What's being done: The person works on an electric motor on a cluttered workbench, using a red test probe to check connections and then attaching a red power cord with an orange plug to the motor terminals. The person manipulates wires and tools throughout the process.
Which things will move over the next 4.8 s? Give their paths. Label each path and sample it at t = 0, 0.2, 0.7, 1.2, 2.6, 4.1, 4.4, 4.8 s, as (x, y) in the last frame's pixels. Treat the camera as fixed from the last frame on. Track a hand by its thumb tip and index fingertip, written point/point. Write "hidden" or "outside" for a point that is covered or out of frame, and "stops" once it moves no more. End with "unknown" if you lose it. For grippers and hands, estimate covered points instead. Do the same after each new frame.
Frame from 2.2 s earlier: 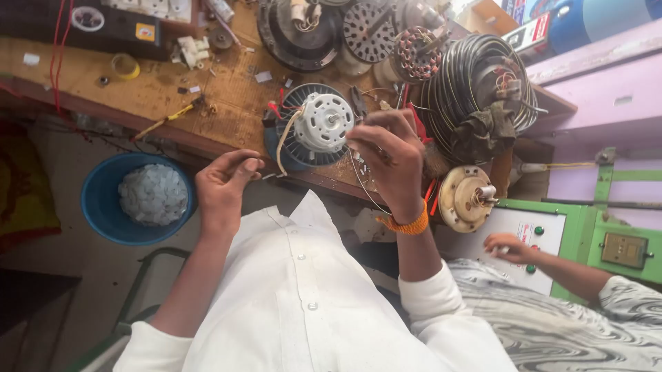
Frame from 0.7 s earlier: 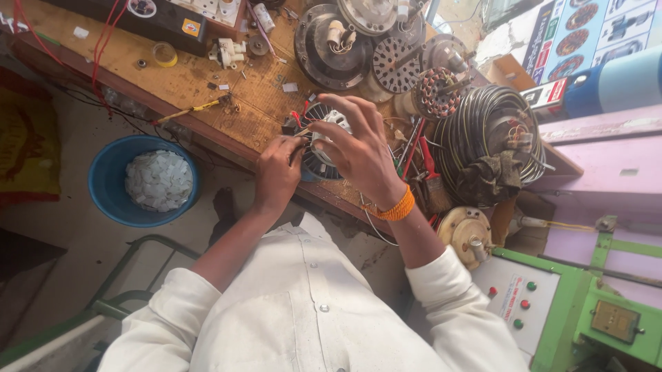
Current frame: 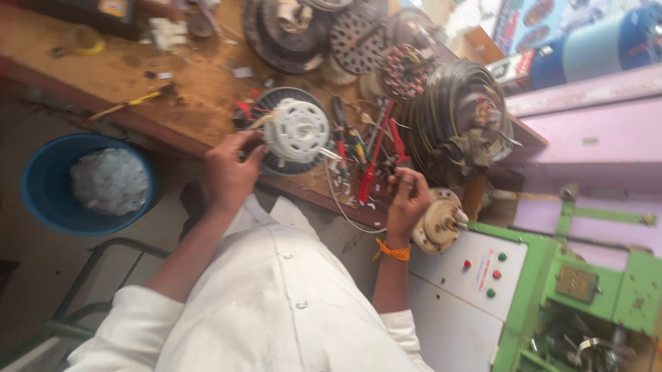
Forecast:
white electric motor with dark finned base: (295, 130) (299, 128) (305, 132) (297, 129) (282, 136) (281, 142) (275, 144) (280, 141)
long red screwdriver: (373, 160) (373, 160) (388, 160) (524, 211) (353, 156) (337, 116) (348, 101) (371, 97)
left hand: (264, 148)/(261, 131) (268, 148)/(265, 134) (258, 132)/(258, 131) (268, 151)/(251, 139) (268, 152)/(266, 141) (268, 159)/(236, 129) (272, 169)/(223, 126) (265, 171)/(214, 127)
right hand: (407, 173)/(398, 172) (389, 174)/(384, 174) (366, 191)/(383, 182) (608, 275)/(606, 241) (557, 181)/(486, 97) (438, 81)/outside (474, 72)/outside (478, 60)/(513, 12)

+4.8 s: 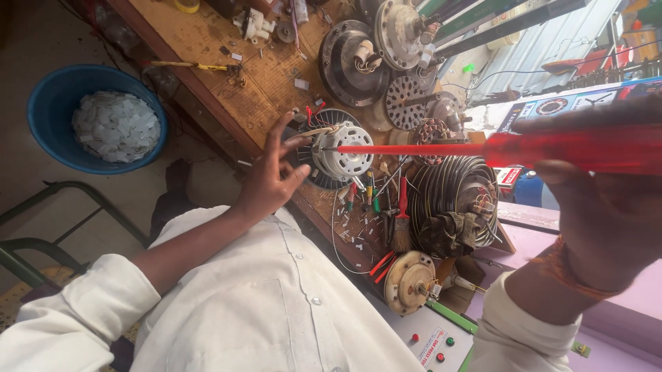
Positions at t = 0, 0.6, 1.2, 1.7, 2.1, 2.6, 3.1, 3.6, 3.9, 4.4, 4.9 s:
white electric motor with dark finned base: (337, 150) (335, 146) (337, 149) (338, 148) (342, 150) (349, 155) (352, 154) (348, 144) (358, 139) stops
long red screwdriver: (496, 150) (491, 157) (494, 156) (493, 151) (497, 169) (478, 195) (487, 214) (492, 232) (490, 242) (406, 214) (390, 190)
left hand: (305, 169)/(285, 112) (307, 173)/(288, 112) (299, 163)/(283, 115) (301, 167)/(283, 112) (319, 175)/(351, 105) (339, 180)/(359, 127) (346, 174)/(363, 123) (337, 167)/(366, 115) (355, 149)/(383, 103) (374, 150)/(394, 131) (375, 145)/(391, 144)
right hand: (540, 159)/(584, 138) (530, 165)/(556, 145) (537, 164)/(578, 134) (532, 155)/(561, 129) outside/(641, 242) outside/(633, 243) outside/(622, 299) outside/(661, 325) (515, 306)/(511, 302) (403, 255)/(406, 252) (370, 223)/(380, 219)

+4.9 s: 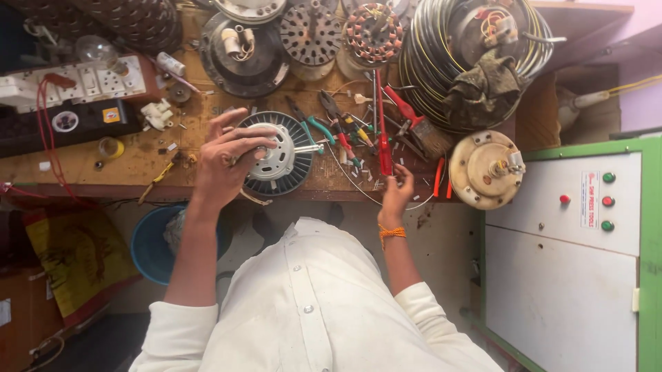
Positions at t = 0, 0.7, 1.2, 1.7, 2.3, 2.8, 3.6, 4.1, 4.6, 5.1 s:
white electric motor with dark finned base: (271, 152) (264, 164) (266, 167) (264, 166) (261, 169) (245, 177) (269, 154) (261, 134) stops
long red screwdriver: (383, 132) (354, 166) stops
left hand: (265, 155)/(272, 143) (284, 197)/(242, 122) (288, 193)/(252, 137) (293, 188)/(259, 136) (298, 185)/(263, 132) (274, 187)/(231, 143) (253, 173)/(246, 150) (232, 185)/(210, 170) (256, 202)/(265, 200) (174, 168)/(196, 168)
right hand: (391, 176)/(397, 165) (272, 168)/(251, 156) (272, 169)/(279, 150) (275, 172)/(278, 158) (278, 168)/(288, 155) (286, 146)/(316, 139) (312, 166)/(309, 150) (324, 153)/(329, 133) (279, 223)/(272, 205) (290, 211)/(290, 220)

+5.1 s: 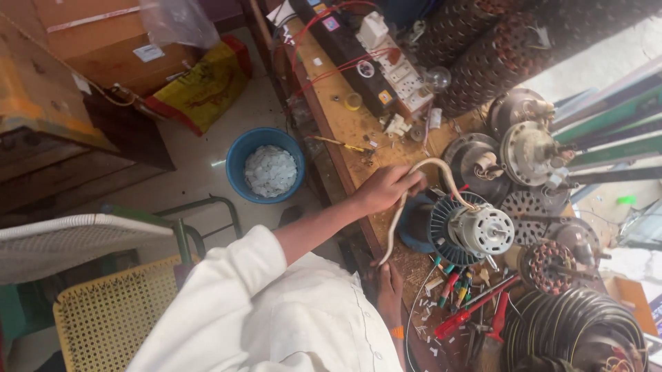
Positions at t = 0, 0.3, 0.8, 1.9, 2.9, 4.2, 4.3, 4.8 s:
left hand: (419, 177)/(418, 189) (462, 138)/(464, 127) (390, 160)/(389, 156) (284, 117)/(282, 111) (330, 131)/(332, 131) (312, 61)/(314, 61) (308, 73)/(309, 67) (375, 317)/(386, 316)
right hand: (384, 264)/(372, 266) (395, 278)/(389, 268) (399, 270)/(395, 266) (370, 298)/(369, 295) (311, 214)/(306, 205) outside outside (382, 349)/(375, 334)

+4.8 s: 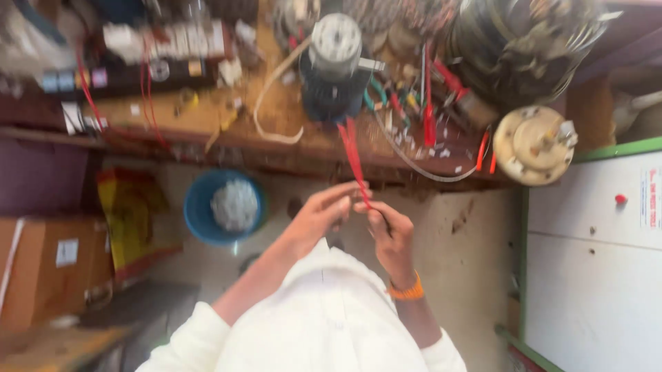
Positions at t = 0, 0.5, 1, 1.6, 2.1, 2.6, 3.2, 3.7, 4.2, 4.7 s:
red test probe with lead: (351, 153) (329, 206) (343, 191) (488, 221) (466, 222) (433, 175) (342, 175) (326, 173) (321, 165) (323, 144)
red test probe with lead: (357, 153) (333, 213) (365, 180) (493, 234) (475, 234) (453, 183) (364, 173) (379, 145) (356, 150) (355, 150)
left hand: (341, 203)/(355, 192) (327, 204)/(337, 201) (343, 188)/(351, 187) (198, 94)/(193, 100) (202, 68)/(193, 71) (244, 131)/(247, 135) (353, 191)/(355, 188) (326, 180)/(327, 176) (322, 173)/(320, 170) (322, 149)/(321, 146)
right hand: (376, 212)/(364, 210) (353, 248)/(346, 245) (368, 207)/(360, 205) (485, 236)/(478, 232) (460, 239)/(458, 235) (421, 201)/(422, 198) (363, 198)/(361, 196) (384, 161)/(379, 160) (364, 160)/(363, 163) (363, 161)/(361, 164)

